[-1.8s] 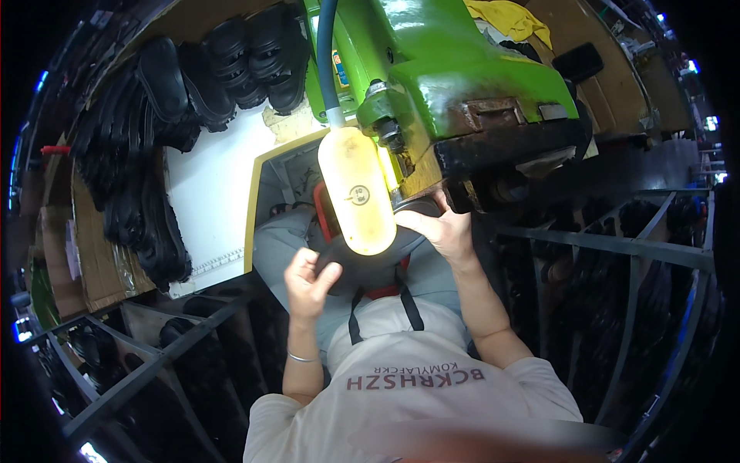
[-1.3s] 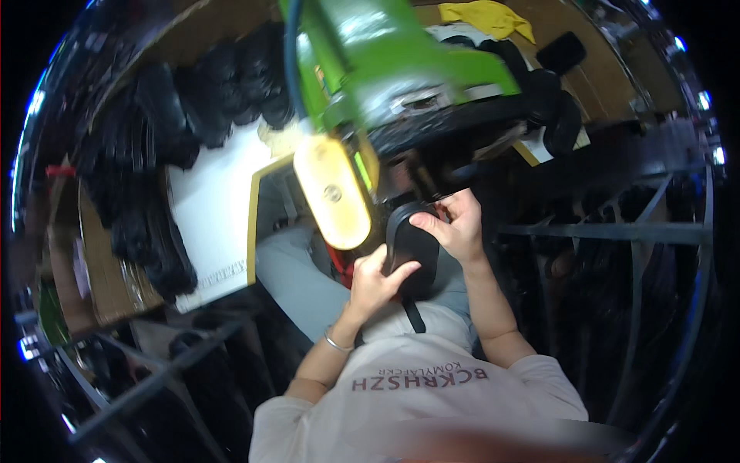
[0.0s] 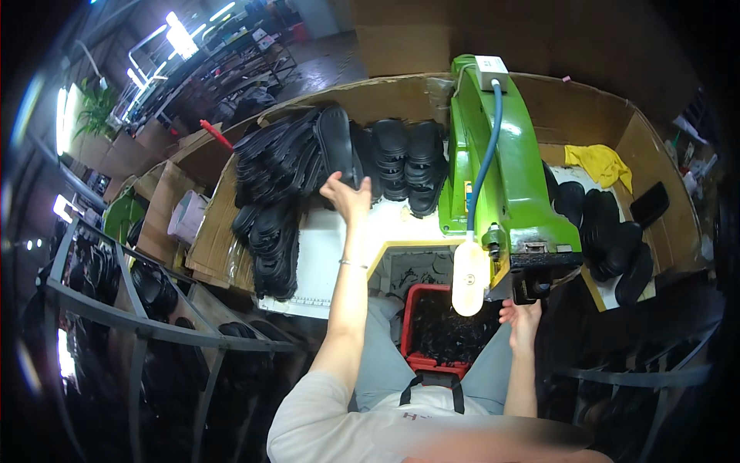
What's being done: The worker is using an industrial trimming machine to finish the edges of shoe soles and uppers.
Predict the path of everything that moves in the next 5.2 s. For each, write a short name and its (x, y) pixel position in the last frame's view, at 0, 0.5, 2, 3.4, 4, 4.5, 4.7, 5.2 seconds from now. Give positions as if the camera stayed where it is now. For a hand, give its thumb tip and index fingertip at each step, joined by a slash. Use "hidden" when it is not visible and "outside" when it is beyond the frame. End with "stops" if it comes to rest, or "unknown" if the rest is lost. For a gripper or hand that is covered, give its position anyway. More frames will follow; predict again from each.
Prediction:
black shoe sole: (336, 144) (341, 204) (511, 337) (503, 320) (509, 317) (469, 332) (472, 339) (501, 346)
left hand: (365, 181)/(338, 175) (323, 228)/(304, 223) (488, 323)/(486, 321) (468, 330)/(468, 317) (479, 322)/(481, 318) (426, 358)/(428, 347) (467, 335)/(467, 322) (471, 329)/(470, 316)
right hand: (516, 299)/(525, 286) (485, 316)/(487, 308) (529, 375)/(543, 354) (547, 320)/(559, 307) (564, 314)/(577, 302) (494, 315)/(507, 294) (486, 318)/(499, 296) (524, 385)/(531, 373)

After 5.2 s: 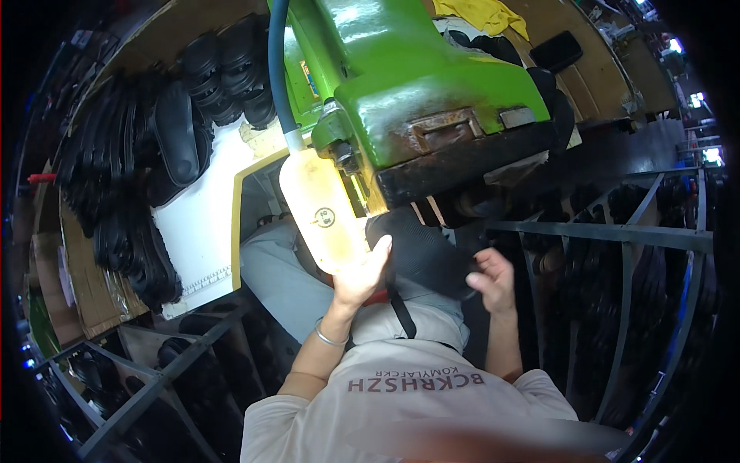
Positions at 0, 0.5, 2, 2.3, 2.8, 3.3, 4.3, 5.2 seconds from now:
black shoe sole: (423, 251) (390, 236) (396, 253) (467, 199) (388, 45) hidden hidden hidden
black shoe sole: (176, 133) (176, 133) (176, 133) (176, 133) (176, 133) (165, 143) (406, 272) (382, 242)
left hand: (378, 238)/(370, 224) (338, 235)/(332, 220) (390, 291)/(381, 289) (338, 254)/(339, 242) (219, 233)/(218, 226) (186, 172)/(174, 178) (420, 220)/(413, 223) (345, 247)/(337, 230)
right hand: (470, 278)/(472, 260) (456, 192)/(454, 178) (383, 220)/(389, 189) (509, 165)/(509, 149) (436, 80)/(455, 69) (412, 190)/(424, 173) (395, 306)/(383, 288) (445, 215)/(451, 193)

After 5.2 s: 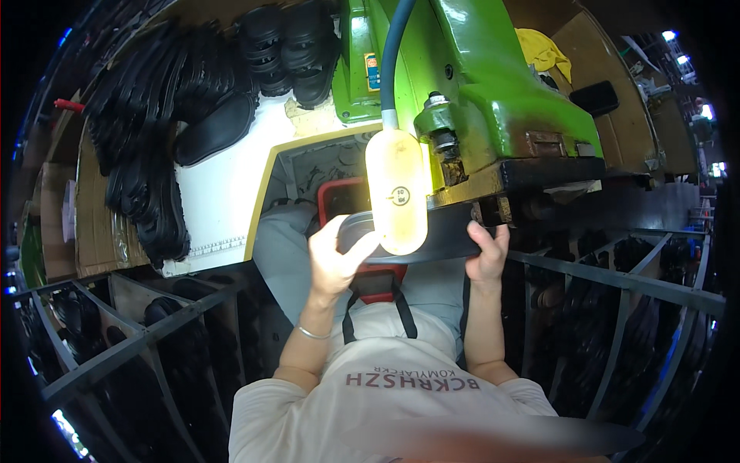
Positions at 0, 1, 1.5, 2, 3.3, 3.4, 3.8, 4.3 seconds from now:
black shoe sole: (425, 235) (420, 251) (431, 259) (486, 243) (439, 255) (433, 255) (422, 254) (450, 252)
left hand: (374, 237)/(368, 220) (398, 239)/(393, 233) (405, 238)/(402, 225) (445, 237)/(436, 223) (415, 223)/(405, 212) (414, 226)/(403, 215) (433, 216)/(422, 200) (415, 240)/(408, 221)
right hand: (471, 227)/(481, 208) (430, 219)/(439, 200) (415, 312)/(414, 291) (532, 254)/(533, 237) (458, 291)/(460, 280) (446, 285)/(448, 273) (404, 291)/(399, 277) (478, 279)/(486, 266)

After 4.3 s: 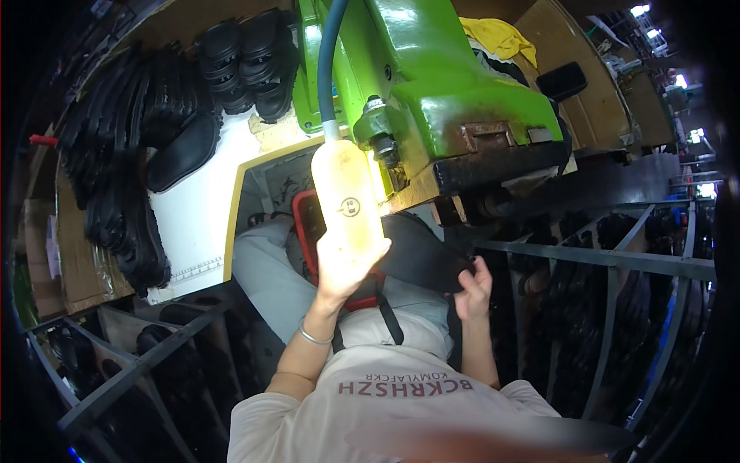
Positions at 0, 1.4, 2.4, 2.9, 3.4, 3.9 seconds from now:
black shoe sole: (421, 253) (382, 267) (488, 75) (473, 64) hidden hidden
black shoe sole: (183, 153) (183, 153) (197, 150) (335, 255) (400, 272) (419, 262)
left hand: (385, 245)/(377, 227) (365, 296)/(354, 294) (193, 183)/(170, 148) (307, 289)/(300, 245) (400, 262)/(398, 247) (400, 233)/(399, 228)
right hand: (457, 276)/(464, 261) (391, 226)/(401, 192) (482, 107)/(490, 105) (387, 242)/(380, 218) (411, 295)/(419, 272) (429, 305)/(441, 266)

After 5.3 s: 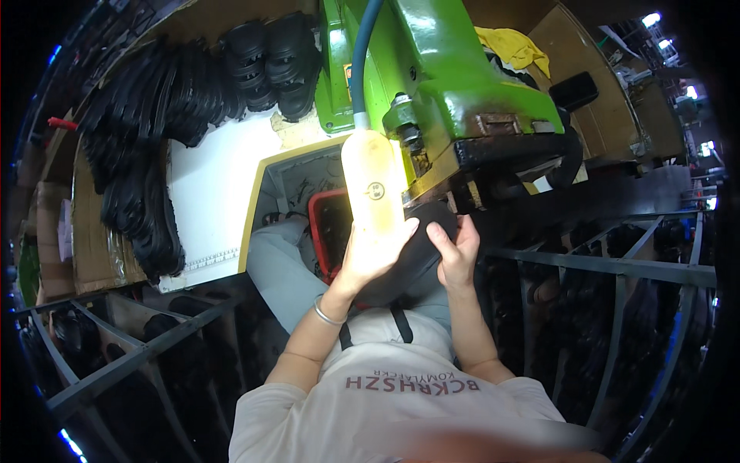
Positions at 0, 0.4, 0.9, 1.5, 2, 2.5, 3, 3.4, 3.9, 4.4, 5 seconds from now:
black shoe sole: (410, 257) (418, 255) (448, 246) (378, 238) (434, 225) (386, 240) (419, 228) (400, 234) (407, 254) (435, 252) (366, 248)
left hand: (409, 229)/(404, 218) (406, 230)/(403, 225) (393, 235)/(387, 223) (328, 259)/(318, 251) (396, 237)/(388, 223) (340, 252)/(334, 245) (382, 240)/(375, 228) (340, 242)/(335, 232) (395, 273)/(389, 251) (401, 234)/(394, 219) (316, 264)/(305, 253)
right hand: (430, 227)/(436, 217) (418, 247)/(421, 234) (480, 287)/(481, 267) (423, 222)/(435, 195) (494, 202)/(497, 197) (436, 209)/(443, 197) (480, 210)/(486, 198) (445, 213)/(452, 207) (407, 225)/(431, 200) (454, 281)/(456, 267) (412, 216)/(422, 207)

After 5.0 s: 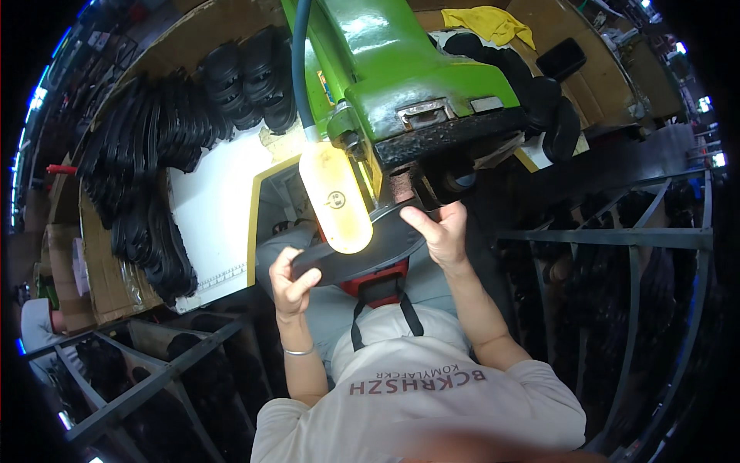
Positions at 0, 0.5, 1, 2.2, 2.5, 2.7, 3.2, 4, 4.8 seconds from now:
black shoe sole: (358, 249) (493, 206) (563, 122) (569, 129) (569, 129) (569, 129) (569, 129) hidden hidden
black shoe sole: hidden hidden hidden (390, 267) (425, 242) (425, 249) (462, 213) (432, 221) (387, 260)
left hand: (318, 270)/(307, 260) (437, 261)/(434, 247) (302, 189)/(301, 182) (354, 273)/(352, 230) (422, 214)/(420, 215) (408, 227)/(406, 223) (417, 223)/(414, 220) (407, 239)/(390, 225) (364, 296)/(361, 282)
right hand: (405, 211)/(414, 201) (467, 236)/(478, 217) (571, 142)/(576, 145) (427, 269)/(418, 243) (417, 290)/(420, 259) (435, 292)/(437, 264) (508, 186)/(515, 166) (490, 172)/(498, 144) (399, 220)/(404, 188)

